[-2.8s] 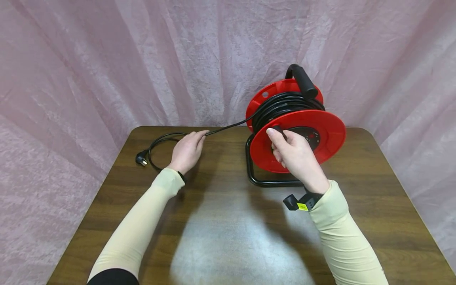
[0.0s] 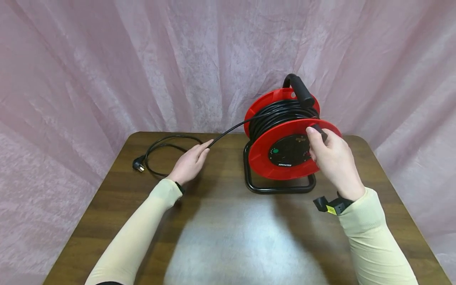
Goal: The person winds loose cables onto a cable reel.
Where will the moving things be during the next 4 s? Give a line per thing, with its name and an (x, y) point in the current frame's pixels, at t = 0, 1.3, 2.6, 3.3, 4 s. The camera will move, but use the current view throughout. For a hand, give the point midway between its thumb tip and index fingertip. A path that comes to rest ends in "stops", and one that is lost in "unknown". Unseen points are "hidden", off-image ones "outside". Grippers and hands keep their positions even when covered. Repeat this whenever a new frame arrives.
left hand: (209, 145) (210, 151) (213, 157) (215, 155) unknown
right hand: (308, 139) (320, 140) (331, 145) (334, 151) unknown

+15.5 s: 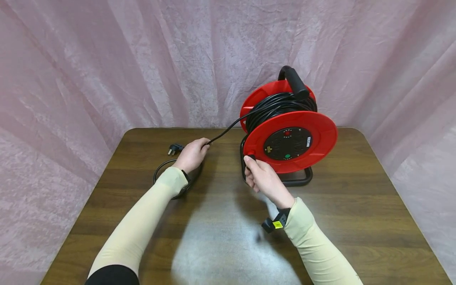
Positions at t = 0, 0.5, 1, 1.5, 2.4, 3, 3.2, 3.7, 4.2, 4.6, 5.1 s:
black power cable with plug: (184, 158) (185, 156) (185, 154) (187, 153) (191, 155) (198, 157) (199, 158) (200, 158) stops
right hand: (243, 166) (242, 162) (242, 158) (243, 154) (249, 148) (258, 142) (262, 140) (266, 137) (271, 135) (274, 135) (277, 133)

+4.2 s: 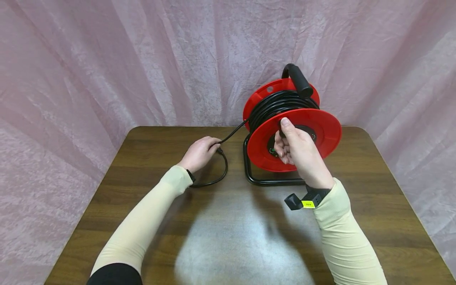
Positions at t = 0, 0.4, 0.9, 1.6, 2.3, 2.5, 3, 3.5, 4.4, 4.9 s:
left hand: (219, 144) (215, 144) (214, 143) (208, 141) (204, 138) (203, 138) stops
right hand: (277, 132) (279, 132) (282, 130) (293, 128) (302, 127) (305, 127) (307, 128) (313, 129) (319, 132) (326, 142)

